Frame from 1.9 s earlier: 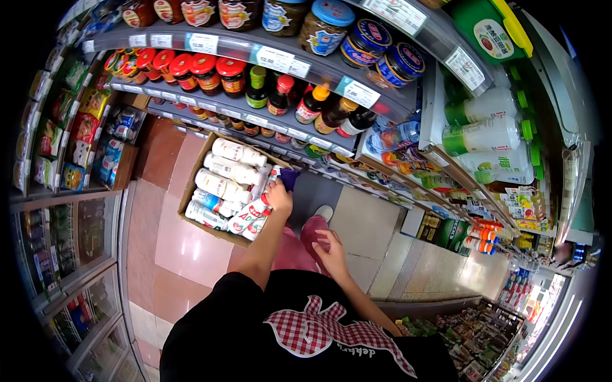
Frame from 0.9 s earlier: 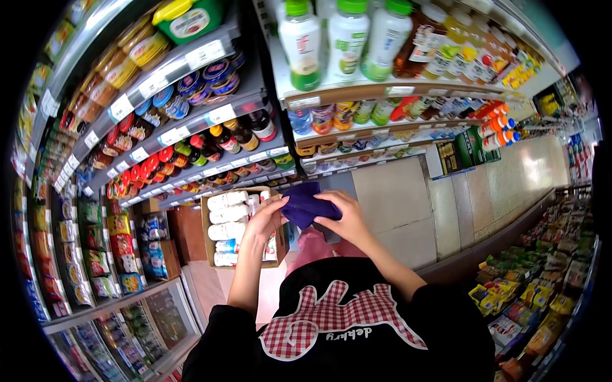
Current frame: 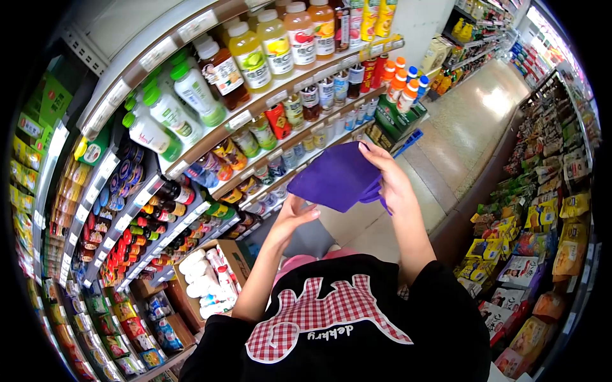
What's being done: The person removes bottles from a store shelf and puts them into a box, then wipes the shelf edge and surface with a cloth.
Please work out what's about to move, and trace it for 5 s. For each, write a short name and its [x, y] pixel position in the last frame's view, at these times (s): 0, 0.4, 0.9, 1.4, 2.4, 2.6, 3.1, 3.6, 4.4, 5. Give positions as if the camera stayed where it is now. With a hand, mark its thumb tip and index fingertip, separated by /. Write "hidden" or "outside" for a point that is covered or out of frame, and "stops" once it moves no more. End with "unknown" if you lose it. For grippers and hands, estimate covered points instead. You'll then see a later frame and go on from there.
purple cloth: [338, 177] [378, 183] [379, 180] [370, 184] [332, 201] [330, 189] [321, 187] [353, 241] [333, 204] [353, 109]
left hand: [317, 210]/[309, 182] [365, 181]/[368, 177] [365, 166]/[364, 183] [348, 170]/[345, 175] [325, 183]/[314, 182] [319, 178]/[307, 178] [290, 170]/[289, 165] [321, 196]/[336, 173] [303, 199]/[298, 180] [251, 36]/[254, 25]
right hand: [360, 146]/[352, 145] [405, 165]/[407, 159] [371, 203]/[386, 170] [392, 183]/[386, 172] [366, 195]/[364, 183] [362, 197]/[363, 184] [371, 206]/[347, 193] [363, 218]/[341, 213] [345, 205]/[347, 189] [358, 105]/[353, 85]

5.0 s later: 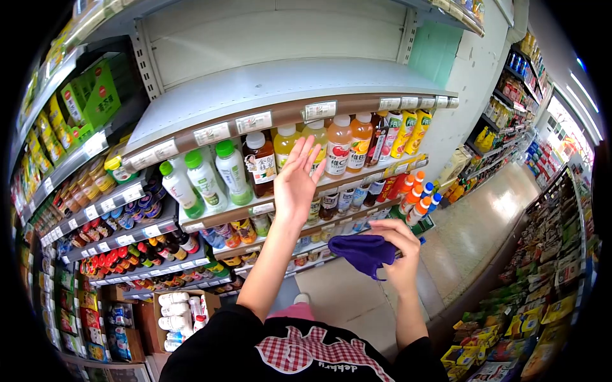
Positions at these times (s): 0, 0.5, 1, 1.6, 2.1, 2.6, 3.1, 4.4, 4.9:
purple cloth: [363, 252] [347, 188] [343, 166] [343, 167] [340, 169] [357, 191] [398, 191] [458, 117] [452, 111]
left hand: [300, 157]/[304, 138] [284, 149]/[302, 126] [286, 151]/[300, 125] unknown
right hand: [368, 249]/[370, 232] [354, 181]/[348, 169] [359, 156]/[348, 152] [358, 155]/[348, 152] [357, 161]/[347, 154] [367, 191]/[368, 172] [404, 188]/[409, 176] [457, 116]/[463, 112] [449, 115]/[454, 108]

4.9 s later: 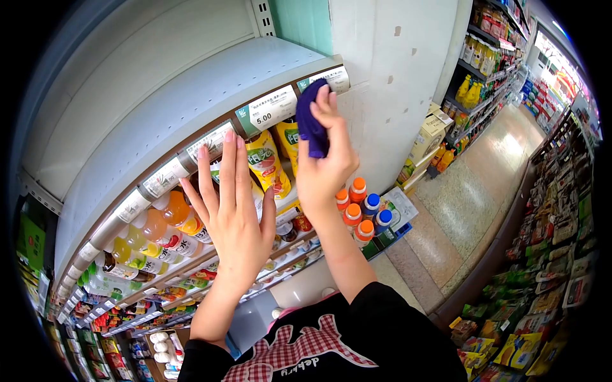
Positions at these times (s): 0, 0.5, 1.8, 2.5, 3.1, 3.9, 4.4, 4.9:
purple cloth: [311, 117] [326, 111] [249, 148] [206, 173] [168, 201] [129, 231] [108, 251] [97, 262]
left hand: [261, 193]/[238, 143] [248, 198]/[221, 152] [211, 211]/[169, 177] [189, 222]/[149, 193] [175, 230]/[133, 205] [145, 252]/[108, 232] [130, 263]/[97, 246] [117, 271]/[87, 258]
right hand: [308, 129]/[313, 109] [317, 121]/[327, 99] [254, 167]/[249, 124] [215, 195]/[203, 150] [178, 221]/[161, 184] [135, 247]/[123, 214] [112, 265]/[102, 238] [102, 274]/[91, 249]

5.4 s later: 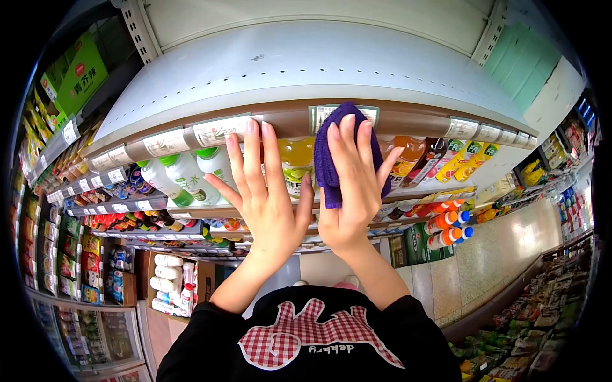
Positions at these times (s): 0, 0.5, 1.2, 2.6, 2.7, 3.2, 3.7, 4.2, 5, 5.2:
purple cloth: [337, 151] [276, 155] [264, 154] [138, 175] [135, 175] [109, 181] [98, 183] [102, 180] [130, 172] [150, 169]
left hand: [301, 175]/[265, 128] [264, 181]/[229, 132] [226, 175]/[181, 138] [145, 190]/[117, 158] [142, 190]/[112, 160] [119, 192]/[90, 169] [114, 195]/[86, 172] [114, 192]/[91, 165] [139, 197]/[122, 166] [145, 196]/[129, 162]
right hand: [324, 177]/[332, 130] [270, 176]/[272, 131] [262, 178]/[263, 132] [135, 192]/[134, 160] [133, 192]/[130, 161] [110, 193]/[104, 167] [95, 197]/[92, 173] [101, 193]/[97, 171] [131, 183]/[126, 158] [152, 184]/[148, 151]

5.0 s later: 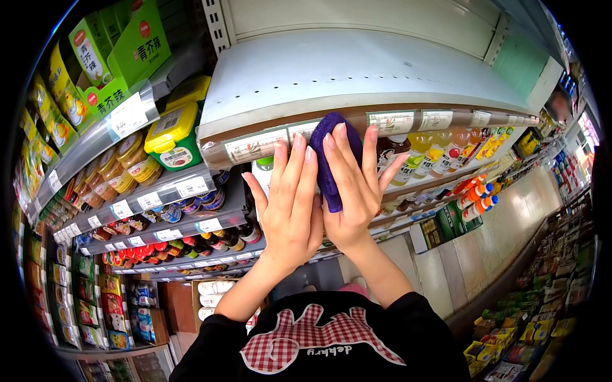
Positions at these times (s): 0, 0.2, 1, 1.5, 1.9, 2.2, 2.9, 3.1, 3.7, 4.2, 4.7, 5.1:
purple cloth: [330, 156] [367, 151] [398, 144] [447, 136] [471, 134] [489, 133] [507, 131] [511, 131] [522, 130] [529, 130] [534, 130] [537, 138]
left hand: [310, 195]/[309, 149] [321, 191]/[318, 145] [352, 184]/[337, 135] [417, 180]/[427, 135] [448, 170]/[461, 130] [471, 165]/[481, 130] [497, 158]/[503, 128] [502, 156]/[507, 127] [511, 154]/[519, 130] [520, 149]/[526, 127] [521, 146]/[526, 124] [521, 143]/[528, 123]
right hand: [324, 172]/[323, 137] [360, 169]/[369, 129] [390, 158]/[400, 125] [439, 147]/[450, 120] [467, 141]/[475, 122] [485, 140]/[493, 121] [504, 135]/[510, 122] [508, 135]/[512, 122] [519, 134]/[525, 123] [527, 135]/[532, 123] [532, 136]/[539, 125] [535, 140]/[542, 129]

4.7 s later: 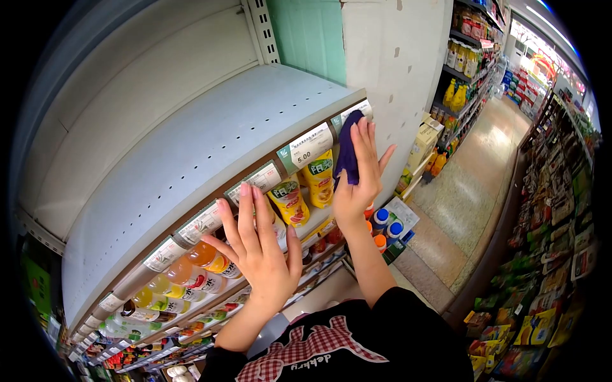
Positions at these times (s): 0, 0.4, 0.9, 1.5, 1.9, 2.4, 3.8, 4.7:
purple cloth: [348, 146] [385, 142] [394, 167] [397, 170] [405, 129] [389, 118] [334, 135] [269, 187]
left hand: [285, 230]/[256, 192] [284, 225]/[258, 188] [294, 175]/[296, 136] [338, 184]/[343, 142] [344, 184]/[340, 136] [345, 184]/[338, 136] [276, 228]/[254, 192] [231, 254]/[203, 221]
right hand: [349, 160]/[354, 127] [386, 146]/[393, 114] [396, 167]/[404, 135] [409, 154]/[415, 129] [411, 122]/[419, 93] [389, 128]/[395, 96] [331, 152]/[330, 135] [270, 205]/[254, 193]

